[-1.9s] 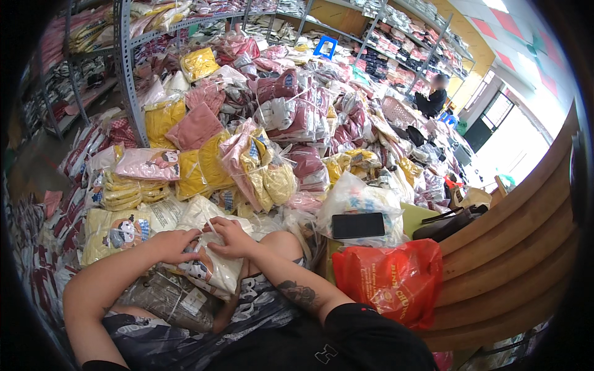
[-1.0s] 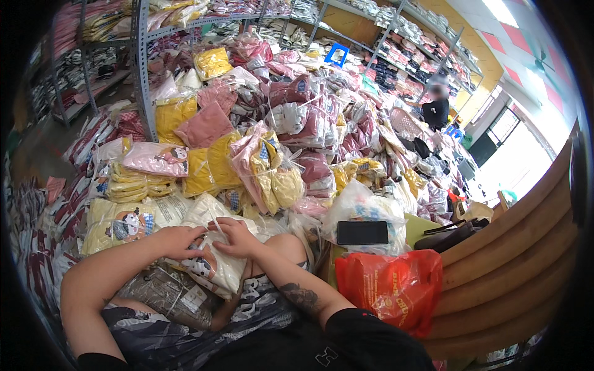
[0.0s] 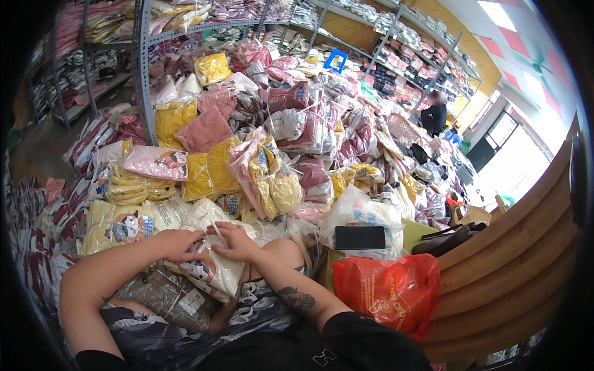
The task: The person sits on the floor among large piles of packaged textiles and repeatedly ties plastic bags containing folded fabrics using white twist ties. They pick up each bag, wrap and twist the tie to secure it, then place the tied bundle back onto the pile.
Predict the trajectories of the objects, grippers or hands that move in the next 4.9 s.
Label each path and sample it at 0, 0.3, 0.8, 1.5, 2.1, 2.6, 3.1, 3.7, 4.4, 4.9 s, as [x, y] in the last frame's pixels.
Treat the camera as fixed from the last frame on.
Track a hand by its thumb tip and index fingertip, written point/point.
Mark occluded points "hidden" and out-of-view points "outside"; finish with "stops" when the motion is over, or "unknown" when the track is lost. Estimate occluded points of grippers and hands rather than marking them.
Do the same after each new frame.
short white stick-like tie: [217, 230] [216, 230] [217, 229] [218, 230] [217, 230] [217, 229] [231, 210] [213, 226] [209, 233] [217, 226]
left hand: [202, 260]/[200, 237] [203, 259]/[201, 237] [202, 259]/[200, 236] [203, 259]/[200, 237] [202, 259]/[201, 236] [202, 258]/[201, 236] [187, 228]/[184, 222] [183, 236]/[169, 241] [182, 254]/[178, 230] [183, 254]/[178, 229]
right hand: [216, 248]/[209, 232] [215, 248]/[208, 231] [215, 247]/[209, 231] [215, 249]/[208, 232] [216, 249]/[208, 232] [216, 249]/[209, 232] [229, 229]/[227, 224] [215, 247]/[210, 232] [217, 241]/[211, 232] [217, 245]/[216, 237]

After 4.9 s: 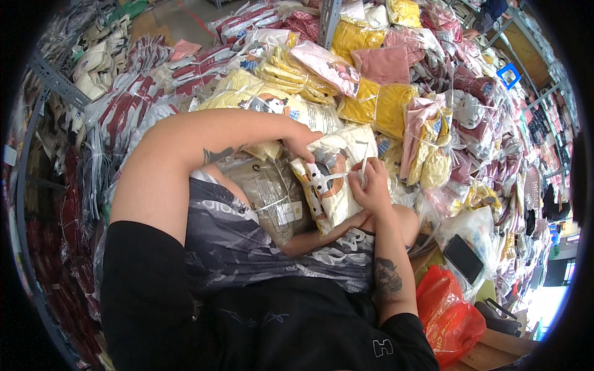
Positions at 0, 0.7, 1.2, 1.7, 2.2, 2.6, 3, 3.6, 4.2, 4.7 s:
pink and yellow bagged garment bundle: [427, 139] [427, 139] [427, 139] [427, 139] [427, 139] [427, 139] [427, 139] [424, 137] [429, 149] [427, 168]
short white stick-like tie: [365, 160] [381, 153] [382, 152] [368, 163] [362, 161] [364, 163] hidden hidden hidden hidden
left hand: [311, 165]/[318, 138] [303, 104]/[303, 91] [264, 94]/[260, 90] [256, 99]/[260, 92] [258, 96]/[255, 90] [255, 96]/[257, 90] [258, 96]/[257, 90] [257, 97]/[254, 91] [256, 96]/[255, 90] [270, 100]/[270, 90]
right hand: [353, 177]/[357, 169] [370, 163]/[374, 154] [369, 165]/[374, 156] [362, 166]/[363, 162] [357, 166]/[362, 160] [359, 167]/[362, 162] [409, 162]/[414, 166] [419, 158]/[389, 147] [440, 164]/[432, 160] [432, 162]/[427, 161]

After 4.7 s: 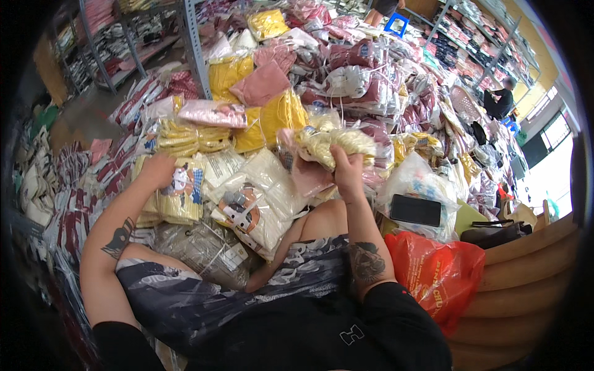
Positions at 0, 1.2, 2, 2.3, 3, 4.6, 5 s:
pink and yellow bagged garment bundle: [329, 156] [264, 190] [261, 189] [261, 189] [277, 189] [273, 195] [271, 194]
white plastic binding string: hidden [245, 170] [236, 177] [233, 181] [271, 171] [266, 182] [271, 175]
left hand: [173, 171]/[170, 162] [222, 171]/[213, 171] [234, 194]/[216, 202] [219, 183]/[204, 188] [264, 175]/[259, 190] [256, 178]/[252, 176] [252, 173]/[252, 171]
right hand: [327, 150]/[322, 151] [264, 255]/[264, 244] [261, 252]/[257, 240] [264, 254]/[257, 237] [301, 186]/[297, 169] [273, 186]/[279, 184] [276, 180]/[276, 177]

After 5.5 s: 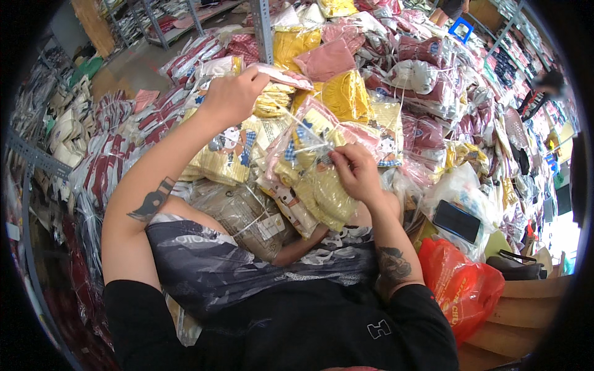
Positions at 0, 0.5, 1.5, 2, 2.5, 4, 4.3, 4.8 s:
pink and yellow bagged garment bundle: [320, 167] [328, 169] [327, 169] [319, 169] [326, 168] [334, 169] [331, 168] [331, 164]
white plastic binding string: [316, 141] [330, 153] [316, 156] [316, 150] [319, 151] [321, 149] [317, 153] [317, 155]
left hand: [252, 91]/[257, 85] [326, 156]/[330, 144] [309, 152]/[312, 146] [309, 132]/[310, 129] [310, 148]/[313, 140] [315, 147]/[319, 138] [310, 143]/[314, 132] [310, 158]/[320, 143]
right hand: [336, 156]/[335, 154] [333, 157]/[334, 156] [322, 162]/[324, 160] [326, 159]/[327, 160] [329, 158]/[331, 162] [324, 157]/[326, 153] [322, 160]/[325, 156] [318, 167]/[321, 163]

